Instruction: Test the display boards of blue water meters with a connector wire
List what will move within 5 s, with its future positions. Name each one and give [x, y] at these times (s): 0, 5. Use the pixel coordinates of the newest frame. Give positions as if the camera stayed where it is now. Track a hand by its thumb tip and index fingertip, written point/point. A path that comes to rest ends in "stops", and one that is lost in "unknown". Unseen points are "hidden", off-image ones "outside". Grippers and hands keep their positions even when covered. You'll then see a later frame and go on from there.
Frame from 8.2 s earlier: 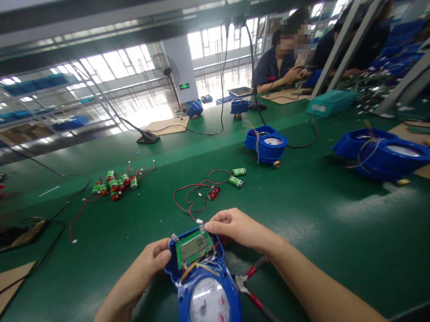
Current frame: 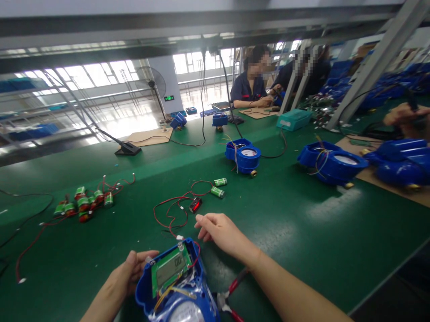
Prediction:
right hand: [196, 216]/[195, 231] [198, 227]/[196, 232]

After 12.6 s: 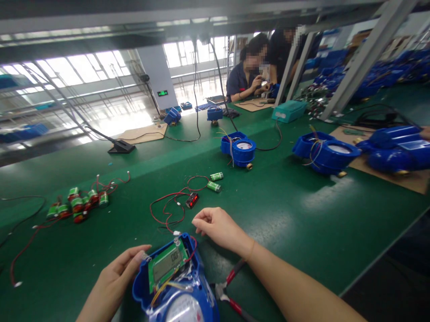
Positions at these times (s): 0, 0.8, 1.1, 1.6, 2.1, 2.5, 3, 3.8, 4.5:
blue water meter with open display board: [175, 284] [175, 284] [175, 284] [175, 284] [175, 284] [175, 284] [175, 299] outside outside
red and black battery connector wire: [167, 207] [167, 207] [166, 208] [164, 203] [160, 203] [161, 201] [157, 206] stops
left hand: [145, 249]/[149, 247] [160, 230]/[168, 239] [171, 221]/[180, 235] [178, 211]/[181, 220] [168, 200]/[173, 216] [145, 203]/[168, 212] [137, 276]/[158, 257] outside outside
right hand: [195, 222]/[193, 226] [189, 214]/[191, 226] [181, 215]/[184, 237] [171, 218]/[180, 233] [172, 219]/[180, 231] [179, 207]/[176, 222] [169, 261]/[178, 249] outside/[166, 297] outside/[163, 316]

